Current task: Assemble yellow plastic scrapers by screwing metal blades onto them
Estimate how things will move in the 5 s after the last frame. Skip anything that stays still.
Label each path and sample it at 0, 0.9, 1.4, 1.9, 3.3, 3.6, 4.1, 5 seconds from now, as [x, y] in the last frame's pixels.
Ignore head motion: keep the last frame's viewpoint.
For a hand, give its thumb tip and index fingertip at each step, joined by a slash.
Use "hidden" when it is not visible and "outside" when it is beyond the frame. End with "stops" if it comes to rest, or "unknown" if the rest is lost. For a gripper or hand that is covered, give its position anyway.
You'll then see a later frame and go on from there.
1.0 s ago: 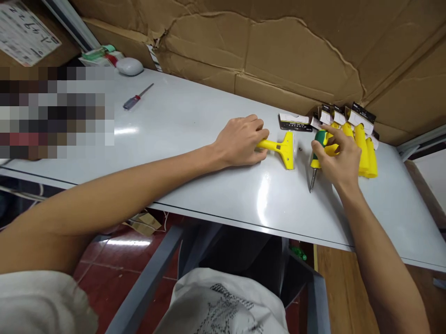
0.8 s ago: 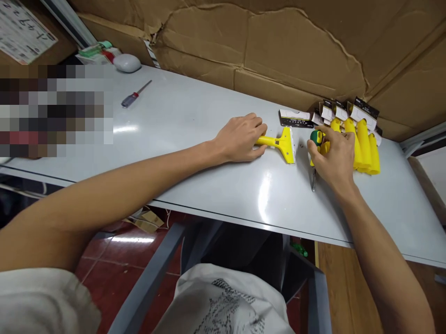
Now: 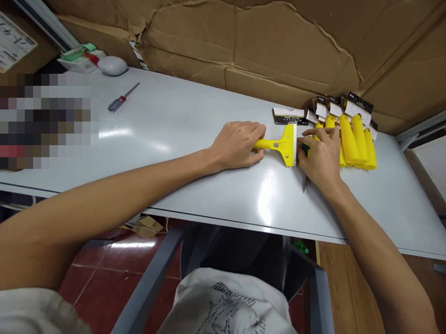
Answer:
yellow plastic scraper with metal blade: [265, 145] [251, 134] [258, 152] [258, 154] [258, 154] [258, 155] [259, 138] [256, 161]
left hand: [257, 147]/[258, 141] [255, 140]/[257, 127] [272, 159]/[268, 151] [272, 156]/[269, 151] [272, 152]/[275, 150] [271, 154]/[276, 151] [262, 140]/[277, 122] [276, 152]/[275, 163]
right hand: [301, 145]/[292, 143] [294, 147]/[289, 151] [299, 137]/[295, 140] [288, 145]/[283, 150] [282, 150]/[289, 137] [282, 152]/[289, 137] [295, 143]/[291, 141] [297, 146]/[298, 139]

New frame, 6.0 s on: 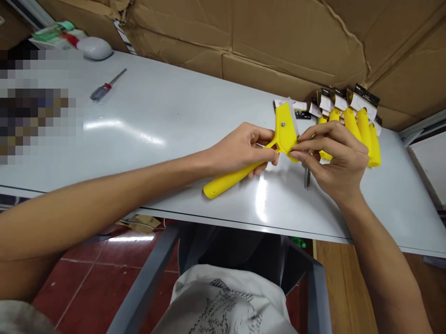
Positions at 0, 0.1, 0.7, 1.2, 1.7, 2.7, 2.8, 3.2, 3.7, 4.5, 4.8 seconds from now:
yellow plastic scraper with metal blade: [256, 158] [257, 156] [258, 153] [261, 148] [249, 143] [246, 146] stops
green and yellow screwdriver: [310, 157] [310, 157] [310, 157] [310, 157] [310, 157] [325, 128] stops
left hand: [277, 157]/[279, 163] [277, 156]/[280, 163] [283, 154]/[279, 159] [272, 154]/[267, 159] [258, 151]/[266, 152] [270, 153]/[262, 159] [271, 153]/[261, 160] [270, 154]/[260, 161] [271, 154]/[259, 161] [270, 155]/[261, 163] [270, 157]/[262, 162]
right hand: [288, 150]/[292, 151] [287, 151]/[292, 150] [285, 151]/[298, 144] [278, 156]/[294, 152] [302, 149]/[293, 147] [327, 129]/[369, 98] [326, 127]/[369, 98] [324, 127]/[365, 98] [323, 125]/[360, 96] [341, 131]/[368, 98] [356, 129]/[360, 88]

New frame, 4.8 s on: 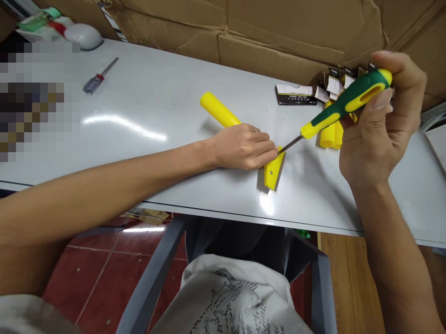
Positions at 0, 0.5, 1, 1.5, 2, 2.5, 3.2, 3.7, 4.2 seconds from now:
yellow plastic scraper with metal blade: [248, 138] [249, 138] [249, 138] [249, 139] [250, 141] [265, 134] [267, 139] [273, 137] [274, 138]
green and yellow screwdriver: [333, 112] [333, 110] [329, 108] [337, 117] [339, 104] [398, 98] [391, 93] [385, 89] [357, 90]
left hand: [272, 148]/[264, 154] [272, 150]/[265, 154] [272, 150]/[265, 154] [274, 150]/[267, 155] [275, 153]/[270, 155] [269, 134]/[286, 128] [272, 144]/[280, 139] [269, 142]/[278, 133] [271, 139]/[282, 134]
right hand: [370, 110]/[376, 59] [383, 116]/[394, 64] [356, 119]/[387, 64] [356, 133]/[383, 83] [339, 128]/[414, 40] [386, 94]/[441, 65] unknown

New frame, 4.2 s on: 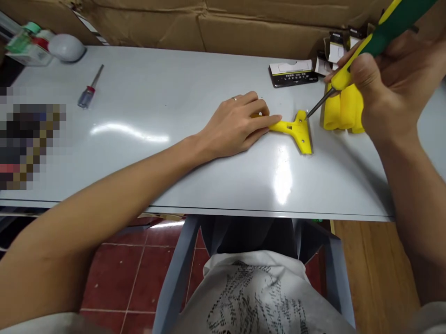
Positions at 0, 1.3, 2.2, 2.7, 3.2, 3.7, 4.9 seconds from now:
yellow plastic scraper with metal blade: [273, 125] [272, 129] [274, 138] [274, 143] [259, 118] [262, 119] [275, 136]
green and yellow screwdriver: [366, 53] [346, 69] [357, 67] [358, 66] [354, 72] [337, 81] [356, 71]
left hand: [270, 127]/[282, 120] [267, 129]/[284, 127] [267, 136]/[280, 133] [274, 142]/[273, 144] [248, 115]/[267, 116] [253, 116]/[267, 124] [271, 134]/[279, 133]
right hand: [373, 91]/outside [330, 132]/outside [317, 113]/outside [323, 98]/outside [348, 88]/outside [320, 108]/[382, 16] [314, 109]/[403, 5]

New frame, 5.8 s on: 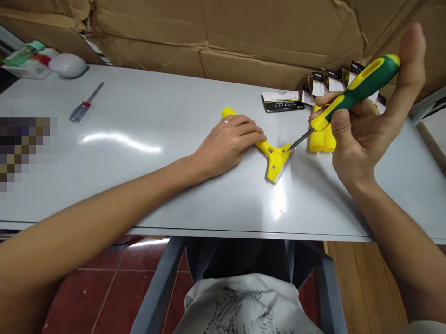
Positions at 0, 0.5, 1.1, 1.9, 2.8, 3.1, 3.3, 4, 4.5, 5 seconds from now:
yellow plastic scraper with metal blade: [259, 142] [258, 141] [258, 140] [258, 140] [264, 162] [263, 159] [263, 159] [258, 144] stops
green and yellow screwdriver: [339, 105] [327, 112] [322, 114] [314, 113] [326, 107] [324, 106] [323, 106] [329, 110] [313, 122] [309, 125]
left hand: [253, 140]/[266, 142] [254, 138]/[265, 143] [253, 138]/[265, 143] [253, 139]/[266, 143] [263, 157]/[260, 167] [269, 158]/[259, 160] [270, 160]/[260, 159] [247, 141]/[265, 147] [254, 144]/[266, 150] [256, 146]/[267, 150]
right hand: [344, 141]/[417, 40] [327, 154]/[380, 66] [317, 146]/[359, 69] [305, 152]/[338, 68] [319, 128]/[357, 60] [310, 144]/[364, 57] [307, 153]/[354, 58] [319, 133]/[362, 66] [309, 152]/[338, 79] [302, 157]/[326, 82]

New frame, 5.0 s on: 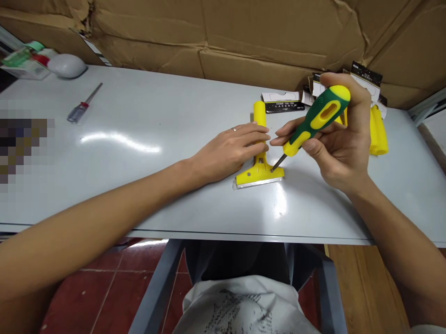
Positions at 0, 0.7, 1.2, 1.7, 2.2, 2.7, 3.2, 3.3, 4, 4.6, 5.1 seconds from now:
yellow plastic scraper with metal blade: [260, 147] [268, 149] [265, 151] [261, 152] [264, 156] [253, 147] [221, 121] [217, 113] [214, 106] [207, 89] [203, 61]
green and yellow screwdriver: [309, 126] [296, 137] [290, 153] [306, 128] [326, 117] [305, 139] [306, 157] stops
black and white card sleeve: [282, 102] [282, 102] [282, 102] [282, 102] [282, 102] [282, 102] [282, 102] [280, 102] [292, 106] [256, 138] [272, 117]
left hand: [256, 148]/[266, 151] [263, 157]/[282, 153] unknown
right hand: [302, 159]/[326, 83] [292, 188]/[282, 91] [287, 177]/[260, 141] [300, 148]/[286, 121] [323, 141]/[302, 94] [295, 136]/[294, 108] [295, 119]/[284, 106] [289, 117]/[273, 93] [288, 100]/[297, 73] [262, 132]/[273, 114] [281, 110]/[286, 101]

